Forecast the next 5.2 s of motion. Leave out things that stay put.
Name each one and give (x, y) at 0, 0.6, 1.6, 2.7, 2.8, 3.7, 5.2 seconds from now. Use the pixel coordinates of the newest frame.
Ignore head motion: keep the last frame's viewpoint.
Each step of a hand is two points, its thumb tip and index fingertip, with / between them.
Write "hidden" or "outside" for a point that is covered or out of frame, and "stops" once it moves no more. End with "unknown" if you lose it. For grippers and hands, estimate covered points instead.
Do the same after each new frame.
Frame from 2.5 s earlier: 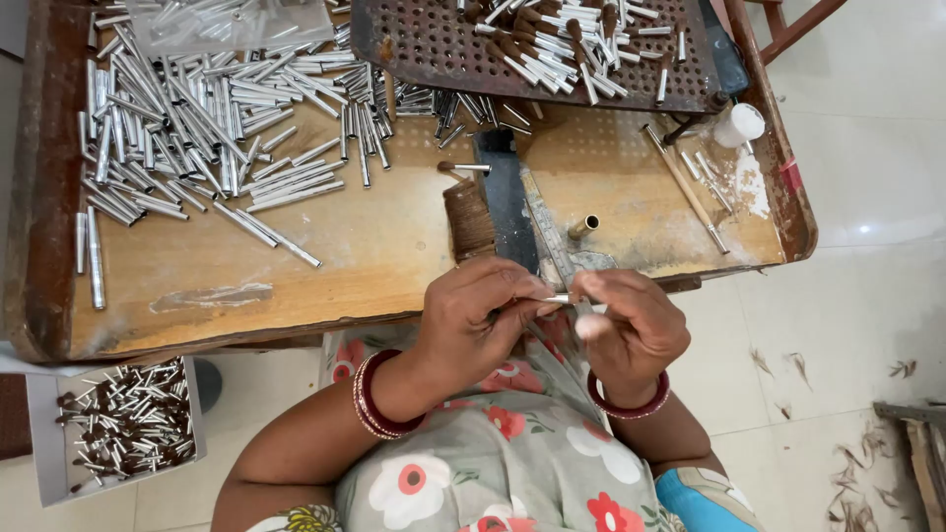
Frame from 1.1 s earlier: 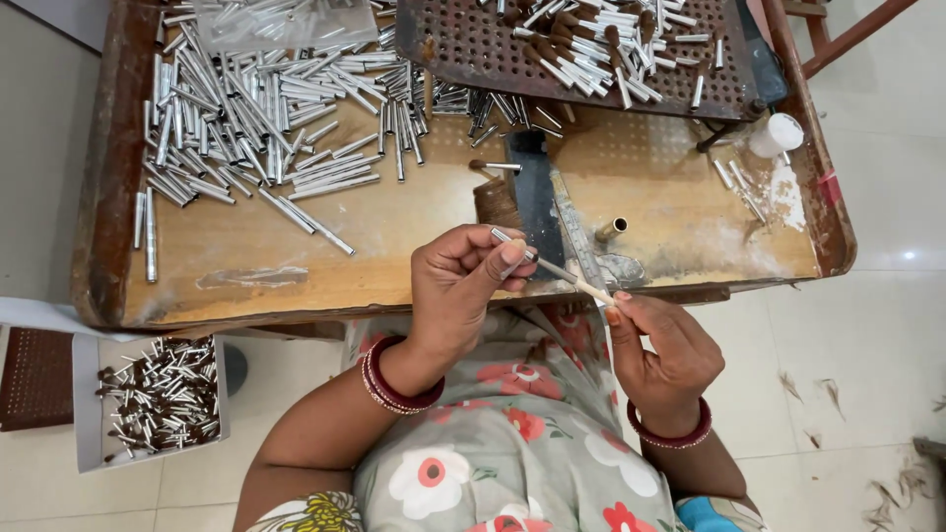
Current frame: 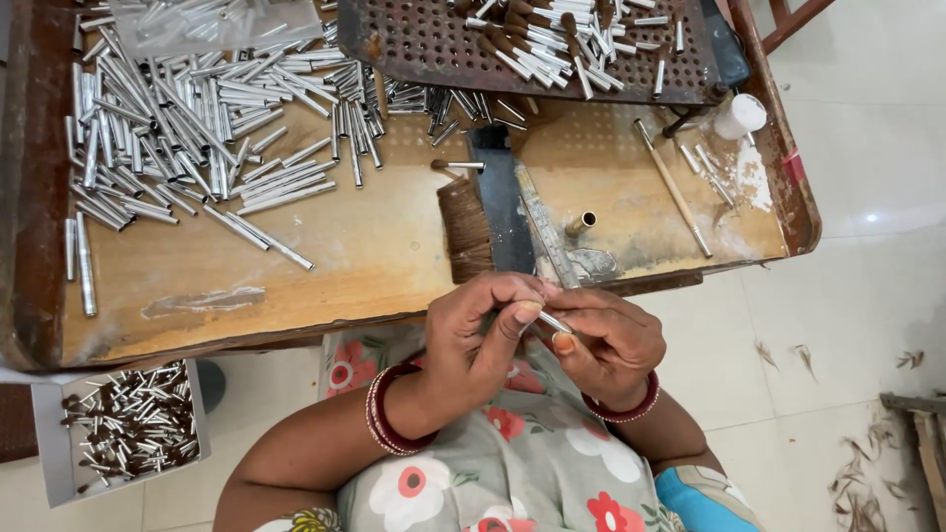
silver ferrule with brown bristles: (551, 321) (539, 304) (603, 329) (547, 120) (547, 120) (547, 120) hidden
left hand: (530, 305)/(533, 298) (545, 326)/(546, 314) (556, 360)/(551, 331) (501, 283)/(464, 197) (503, 279)/(456, 201) (471, 276)/(469, 261) (388, 241)/(402, 261)
right hand: (557, 341)/(562, 316) (539, 328)/(550, 321) (621, 346)/(617, 336) (521, 284)/(528, 267) (503, 285)/(511, 267) (515, 249)/(524, 243) (484, 178)/(487, 168)

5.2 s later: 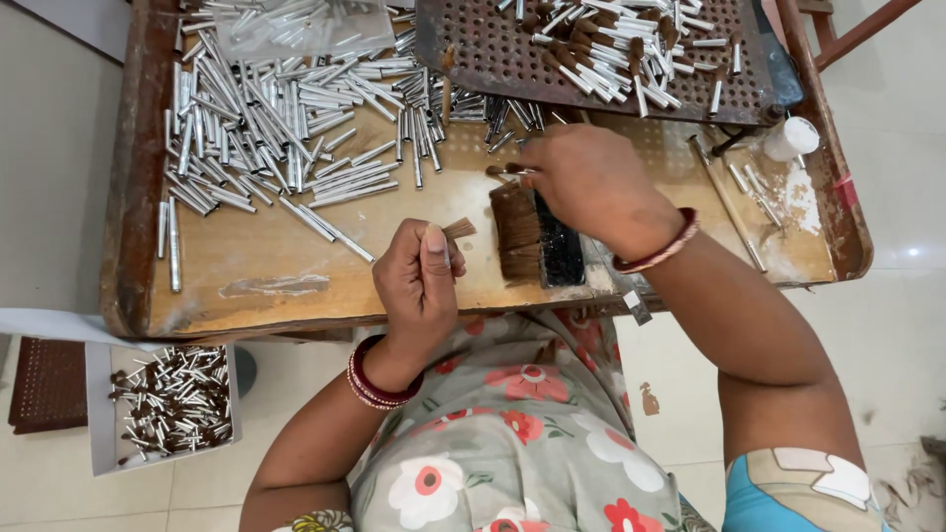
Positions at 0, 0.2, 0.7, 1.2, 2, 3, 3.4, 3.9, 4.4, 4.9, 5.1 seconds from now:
short brass tube mould: (626, 230) (626, 230) (626, 230) (626, 230) hidden (648, 226) (655, 232) (653, 228) (628, 227) stops
small tuft of brown bristles: (457, 231) (462, 228) (462, 228) (587, 296) hidden hidden hidden (650, 225) (641, 224) (653, 259) (637, 284)
left hand: (437, 231)/(447, 251) (440, 233)/(448, 253) (440, 231)/(450, 248) (584, 296)/(575, 309) (615, 242)/(659, 181) (487, 226)/(482, 249) (482, 231)/(481, 234) (479, 233)/(476, 233) (483, 239)/(475, 239) (570, 261)/(565, 227) (613, 272)/(614, 269)
right hand: (530, 179)/(534, 170) (536, 164)/(531, 163) (682, 34)/outside (587, 310)/(597, 293) (646, 229)/(646, 223) (621, 234)/(641, 229) (622, 236)/(643, 225) (618, 233)/(642, 228) (629, 229)/(650, 214) (684, 259)/(674, 255) (672, 284)/(666, 276)

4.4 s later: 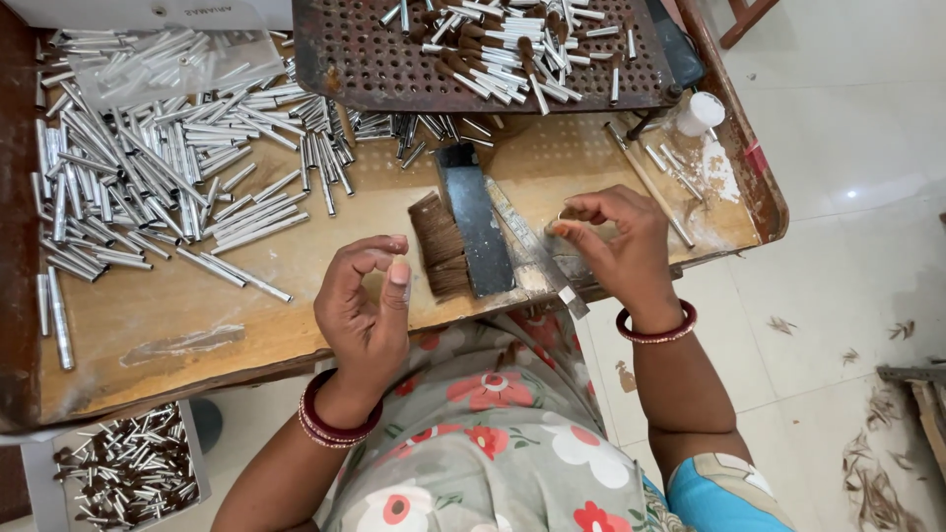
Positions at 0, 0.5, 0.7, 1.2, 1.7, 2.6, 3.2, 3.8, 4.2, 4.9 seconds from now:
wooden rod with metal tip: (649, 183) (649, 183) (649, 183) (649, 183) (649, 183) (649, 183) (649, 183) (649, 183) (649, 183) (607, 224)
small tuft of brown bristles: (563, 220) (576, 253) (560, 282) (543, 296) (552, 299) (570, 303) (545, 313) (544, 308) hidden hidden
silver ferrule tube: hidden hidden hidden hidden hidden (535, 305) (528, 311) (524, 309) (524, 315) (438, 257)
left hand: (401, 265)/(394, 266) (486, 273)/(475, 240) (531, 276)/(535, 272) (522, 292)/(523, 304) (244, 170)/(247, 160) (516, 319)/(516, 302) (497, 314)/(507, 300) (501, 313)/(498, 303) (509, 324)/(508, 309) (441, 266)/(448, 258)
right hand: (552, 227)/(570, 209) (603, 249)/(596, 246) (594, 276)/(590, 268) (531, 297)/(545, 283) (585, 266)/(591, 258) (570, 295)/(567, 283) (549, 313)/(552, 301) (555, 325)/(561, 284) (552, 385)/(549, 270) (605, 229)/(616, 226)

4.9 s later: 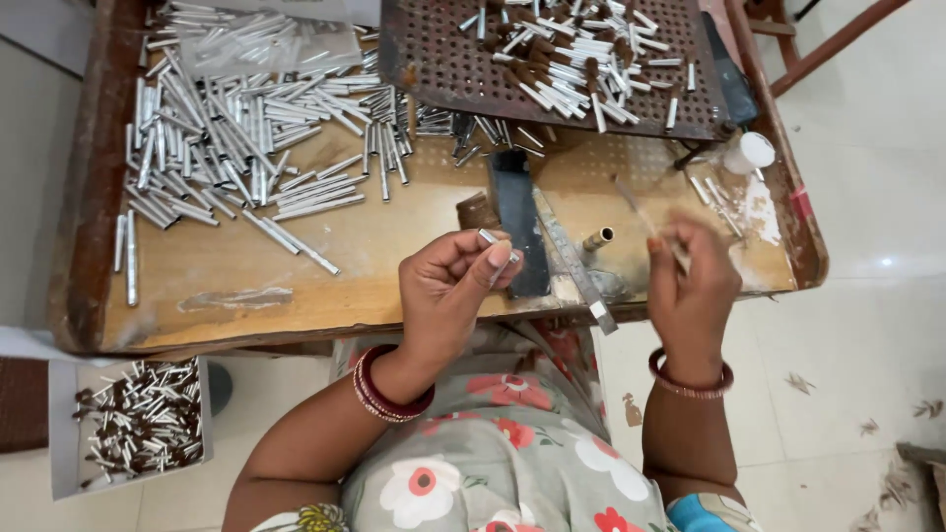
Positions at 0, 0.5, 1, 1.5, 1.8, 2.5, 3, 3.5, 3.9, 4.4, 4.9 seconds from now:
wooden rod with metal tip: (659, 236) (571, 293) (690, 191) stops
silver ferrule tube: (495, 244) (510, 250) (557, 290) (566, 324) (565, 330) (611, 329) (617, 333) (631, 312) hidden hidden hidden
left hand: (497, 253)/(503, 246) (506, 256)/(512, 251) (565, 304)/(555, 301) (548, 300)/(552, 300) (544, 298)/(552, 307) (582, 361)/(577, 335) (569, 372)/(560, 348) (580, 376)/(574, 345) (495, 284)/(478, 232) (507, 278)/(477, 201) (491, 288)/(486, 263)
right hand: (657, 241)/(669, 240) (583, 302)/(597, 295) (586, 318)/(596, 288) (572, 345)/(578, 320) (567, 349)/(575, 327) (602, 350)/(624, 339) (630, 345)/(627, 336) (646, 325)/(646, 316) (652, 138)/(666, 104) (526, 283)/(534, 266) (506, 274)/(513, 267)

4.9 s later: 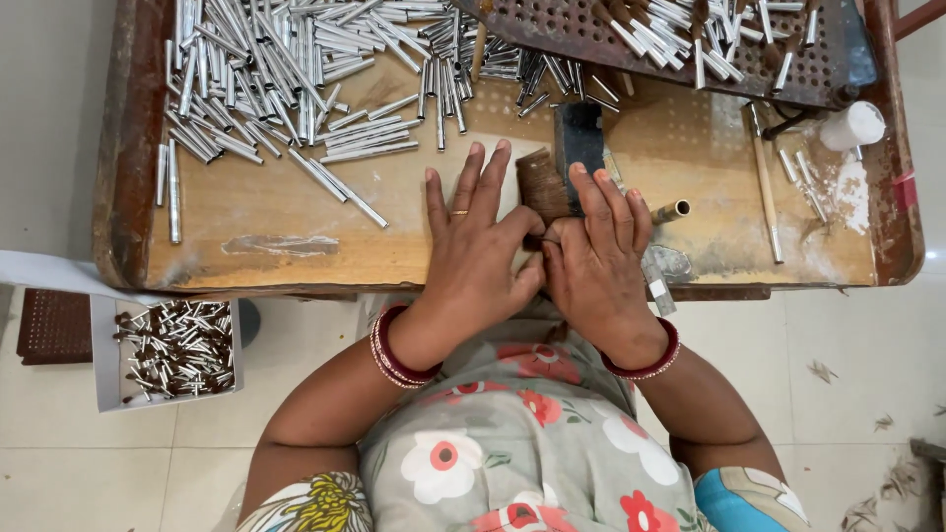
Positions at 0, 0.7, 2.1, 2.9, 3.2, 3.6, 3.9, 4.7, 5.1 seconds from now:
small tuft of brown bristles: hidden (601, 274) hidden hidden (680, 203) (680, 205) (702, 221) (658, 271) (663, 275)
left hand: (533, 259)/(532, 231) (605, 266)/(584, 273) (659, 240)/(711, 147) (543, 188)/(529, 186) (540, 186)/(527, 187) (545, 195)/(533, 196) (614, 221)/(603, 187) (654, 260)/(641, 275) (447, 96)/(455, 79)
right hand: (549, 246)/(557, 239) (613, 269)/(620, 268) (650, 274)/(704, 190) (652, 216)/(674, 211) (652, 213)/(673, 211) (679, 200)/(691, 199) (724, 222)/(713, 222) (643, 281)/(653, 263) (699, 268)/(697, 261)

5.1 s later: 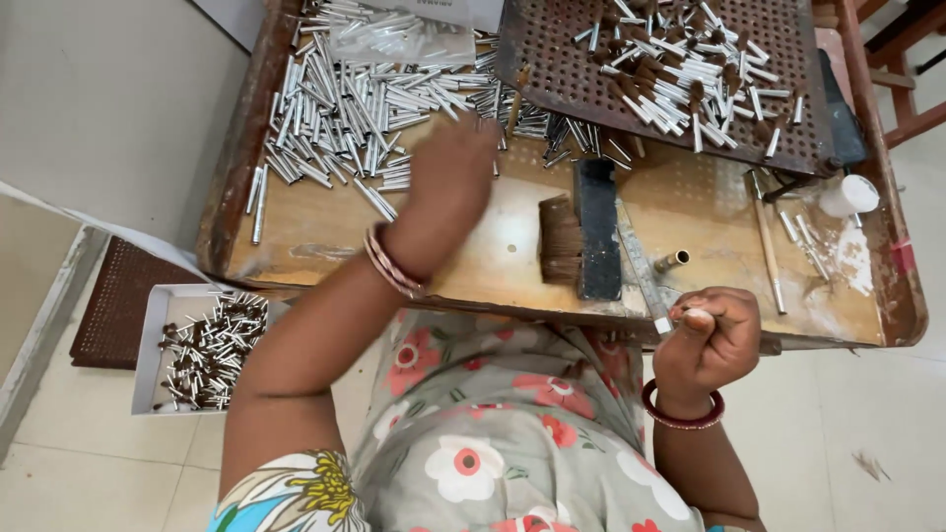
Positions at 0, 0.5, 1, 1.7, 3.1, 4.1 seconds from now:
silver ferrule tube: hidden hidden (637, 317) (632, 321) (623, 329) (534, 273)
left hand: (476, 158)/(484, 145) (423, 115)/(425, 85) (635, 306)/(633, 296) (612, 317)/(621, 303) (615, 336)/(616, 320) (534, 280)/(535, 266)
right hand: (696, 311)/(696, 307) (698, 310)/(702, 303) (691, 324)/(683, 315) (677, 328)/(660, 320) (630, 408)/(655, 308) (625, 279)/(646, 262)

